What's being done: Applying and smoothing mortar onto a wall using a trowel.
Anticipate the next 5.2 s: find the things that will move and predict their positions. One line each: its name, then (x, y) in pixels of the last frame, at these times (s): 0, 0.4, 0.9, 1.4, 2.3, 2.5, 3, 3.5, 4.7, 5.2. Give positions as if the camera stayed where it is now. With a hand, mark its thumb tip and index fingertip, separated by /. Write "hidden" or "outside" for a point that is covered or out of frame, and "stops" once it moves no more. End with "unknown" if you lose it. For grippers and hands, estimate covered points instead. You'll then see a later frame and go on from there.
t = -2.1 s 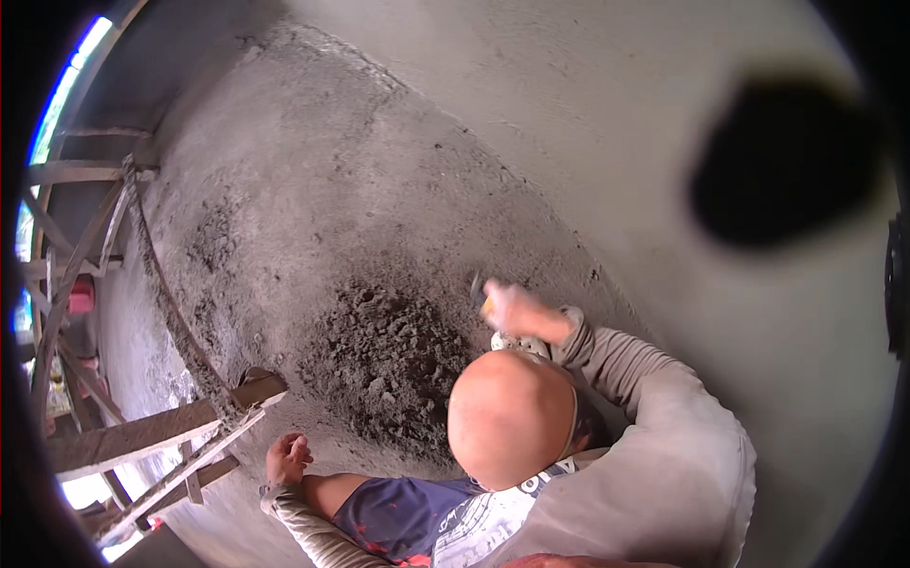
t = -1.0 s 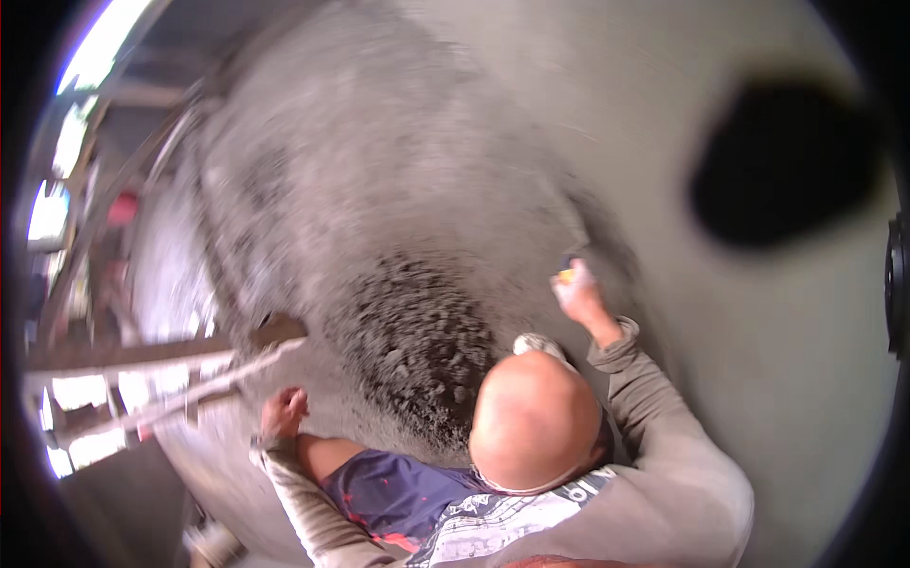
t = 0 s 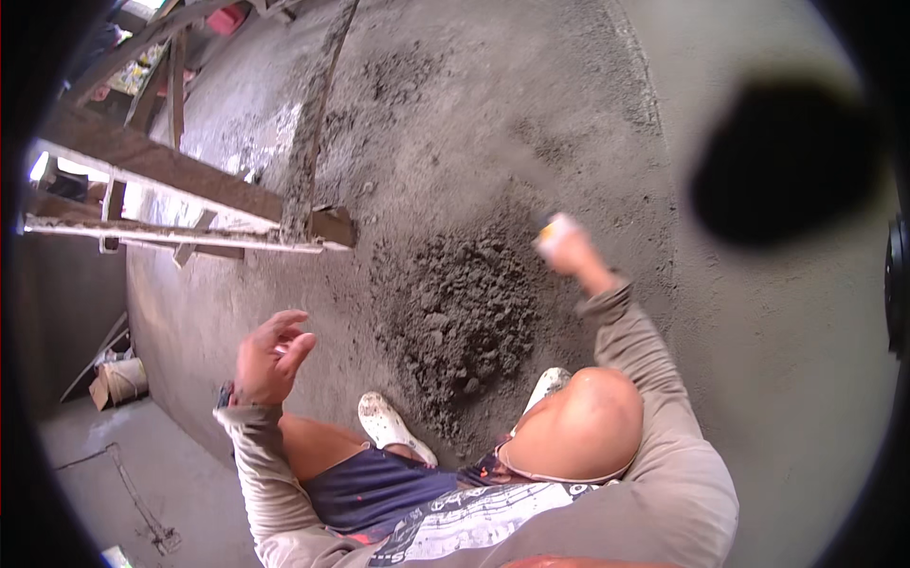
steel trowel with yellow and black handle: (542, 199) (500, 264) (528, 280) (532, 231) (674, 155) (676, 147) (667, 143) (532, 148) (545, 124) (663, 120)
left hand: (310, 339)/(301, 321) (328, 354)/(322, 336) (337, 374)/(339, 352) (352, 382)/(361, 356) (294, 302)/(288, 277) (175, 249)/(169, 242) (137, 203)/(134, 214) (150, 213)/(134, 230) (157, 229)/(141, 252) (139, 242)/(136, 250)
right hand: (543, 242)/(554, 233) (525, 307)/(531, 290) (530, 331)/(546, 314) (532, 286)/(548, 269) (648, 180)/(656, 186) (656, 170)/(661, 176) (644, 161)/(647, 166) (547, 183)/(551, 185) (564, 167)/(566, 165) (641, 137)/(645, 143)

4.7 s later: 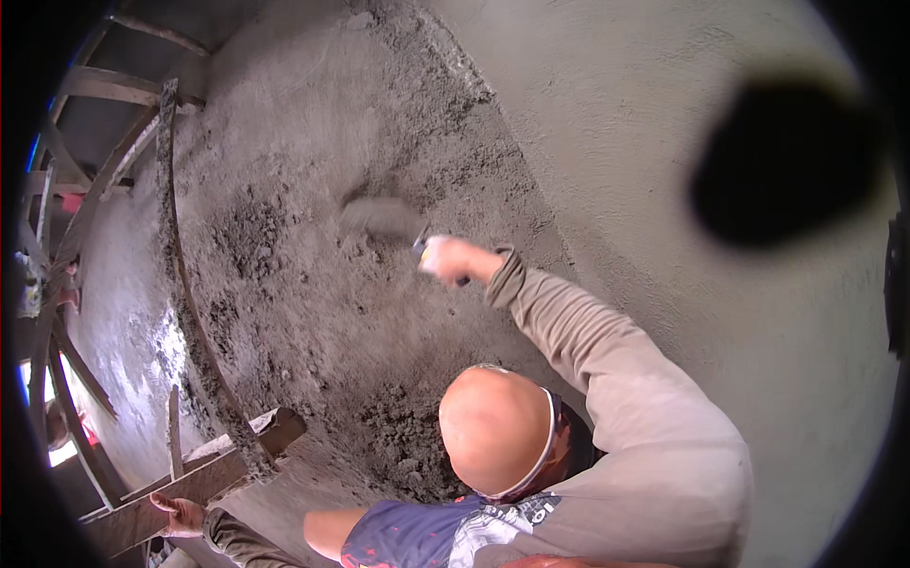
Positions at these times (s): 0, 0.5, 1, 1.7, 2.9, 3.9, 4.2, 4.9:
steel trowel with yellow and black handle: (402, 230) (526, 157) (394, 258) (428, 169) (290, 280) (471, 237) (391, 314) (490, 267)
left hand: (151, 506)/(152, 525) (152, 530)/(150, 529) (154, 534)/(152, 503) (154, 517)/(147, 525) (165, 510)/(165, 521) (150, 509)/(142, 525) (152, 502)/(142, 516) (146, 511)/(137, 522)
right hand: (441, 270)/(442, 264) (507, 190)/(514, 193) (433, 304)/(433, 297) (443, 195)/(439, 204) (329, 309)/(324, 307) (479, 274)/(486, 282) (435, 330)/(440, 334) (488, 302)/(495, 307)

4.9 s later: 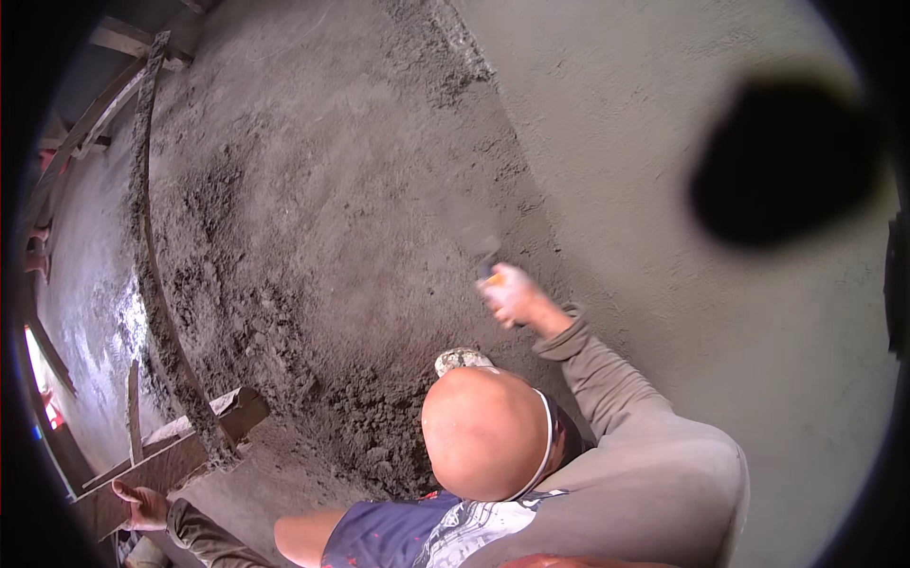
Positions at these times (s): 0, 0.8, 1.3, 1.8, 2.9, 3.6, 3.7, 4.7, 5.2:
steel trowel with yellow and black handle: (482, 247) (473, 285) (469, 296) (516, 100) (400, 215) (447, 116) (481, 78) (299, 224) (476, 63)
left hand: (110, 488)/(101, 501) (113, 471)/(106, 496) (109, 467)/(109, 502) (120, 488)/(114, 498) (126, 489)/(122, 494) (127, 503)/(128, 504) (130, 505)/(133, 512) (135, 524)/(134, 507) (131, 501)/(123, 506)
right hand: (478, 283)/(484, 289) (477, 308)/(483, 305) (474, 323)/(483, 319) (498, 127)/(505, 138) (418, 236)/(427, 242) (467, 153)/(459, 155) (486, 102)/(484, 107) (323, 249)/(329, 249) (460, 98)/(465, 111)

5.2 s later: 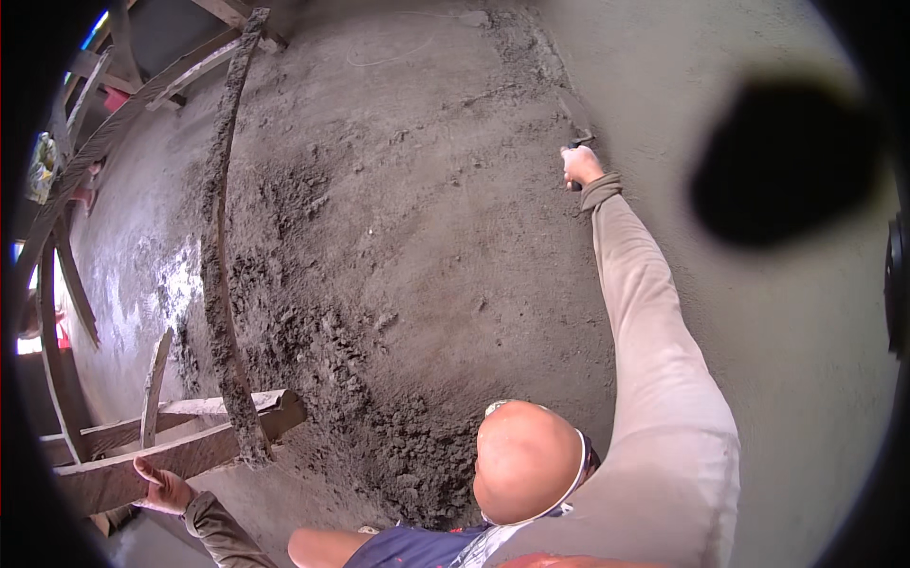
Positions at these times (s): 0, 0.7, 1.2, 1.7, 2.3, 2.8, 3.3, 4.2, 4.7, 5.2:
steel trowel with yellow and black handle: (577, 128) (494, 114) (386, 264) (348, 360) (409, 377) (497, 263) (452, 306) (531, 193) (588, 151) (598, 124)
thin white string: (391, 60) (391, 60) (391, 60) (391, 60) (391, 60) (391, 60) (391, 60) (391, 60) (391, 60) (433, 41)
left hand: (133, 466)/(120, 465) (132, 477)/(134, 478) (147, 476)/(138, 488) (131, 474)/(117, 476) (130, 488)/(117, 474) (124, 463)/(114, 467) (133, 461)/(117, 475) (230, 463)/(235, 483) (389, 120)/(374, 108) (443, 71)/(433, 56)
right hand: (555, 158)/(558, 172) (479, 147)/(482, 153) (407, 285)/(410, 280) (397, 369)/(396, 353) (445, 398)/(445, 380) (497, 318)/(510, 304) (472, 347)/(476, 326) (534, 239)/(543, 238) (586, 182)/(592, 186) (616, 151)/(621, 156)

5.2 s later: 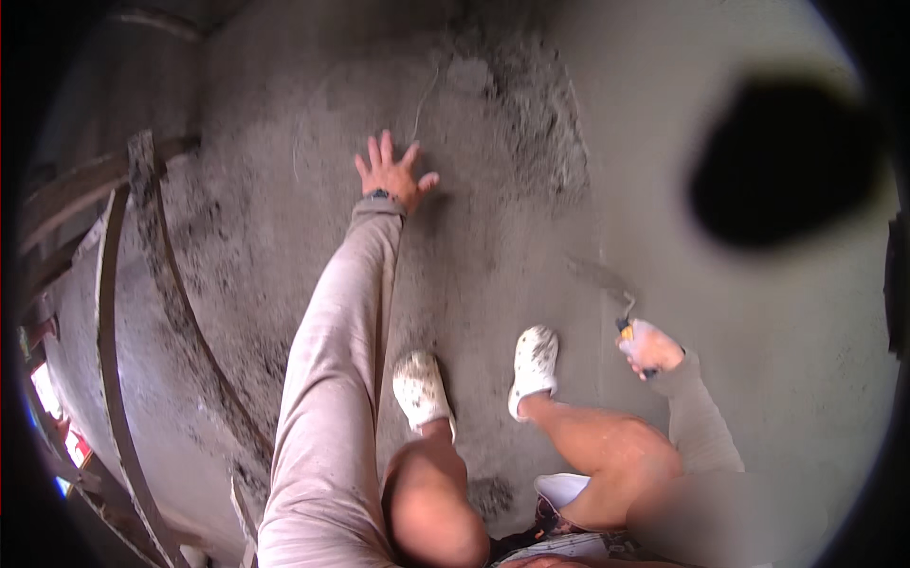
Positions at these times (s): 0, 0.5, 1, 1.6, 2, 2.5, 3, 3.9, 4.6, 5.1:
steel trowel with yellow and black handle: (613, 291) (608, 289) (611, 284) (610, 293) (570, 245) (530, 213) (554, 219) (554, 243) (582, 245) (593, 201)
thin white string: (415, 135) (357, 245) (338, 312) (350, 205) (297, 433) (312, 421) (490, 448) hidden hidden hidden
left hand: (432, 177)/(413, 145) (369, 256)/(367, 246) (383, 345)/(384, 339) (367, 200)/(366, 199) (260, 434)/(261, 434) (299, 438)/(305, 430) (552, 303)/(554, 282) (281, 339)/(269, 294) (184, 322)/(164, 331) (176, 326)/(152, 340)
right hand: (623, 342)/(625, 344) (625, 341)/(631, 339) (611, 353)/(615, 347) (612, 347)/(620, 336) (590, 301)/(598, 278) (561, 256)/(563, 234) (570, 269)/(578, 253) (556, 294)/(562, 282) (564, 279)/(566, 282) (576, 233)/(573, 240)

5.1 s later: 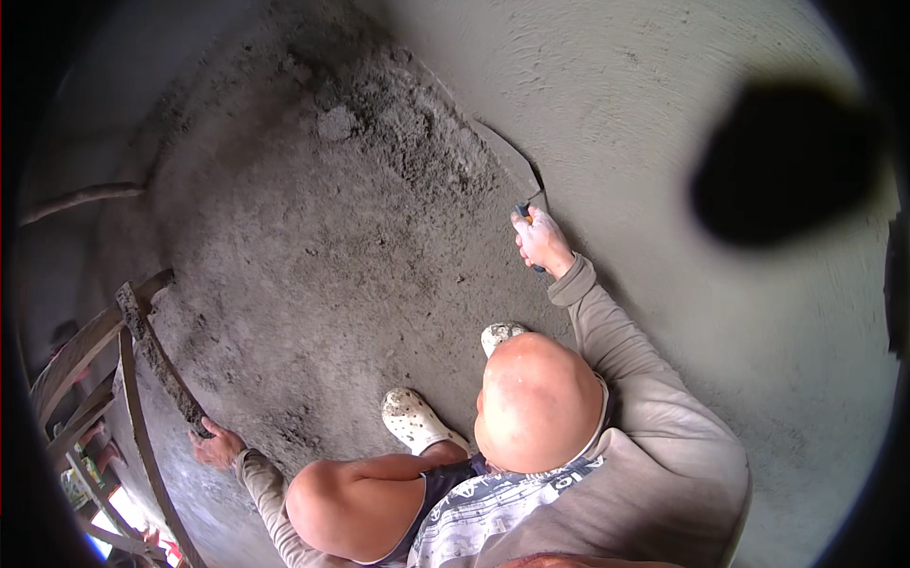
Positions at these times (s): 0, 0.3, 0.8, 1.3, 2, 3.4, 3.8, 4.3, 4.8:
steel trowel with yellow and black handle: (520, 176) (504, 189) (520, 197) (510, 191) (522, 176) (451, 279) (540, 213) (555, 249) (456, 235)
right hand: (514, 217)/(519, 224) (504, 238)/(512, 239) (513, 247)/(519, 246) (495, 237)/(503, 238) (515, 225)/(520, 231) (457, 307)/(464, 311) (524, 262)/(529, 271) (550, 297)/(555, 305) (469, 289)/(475, 287)

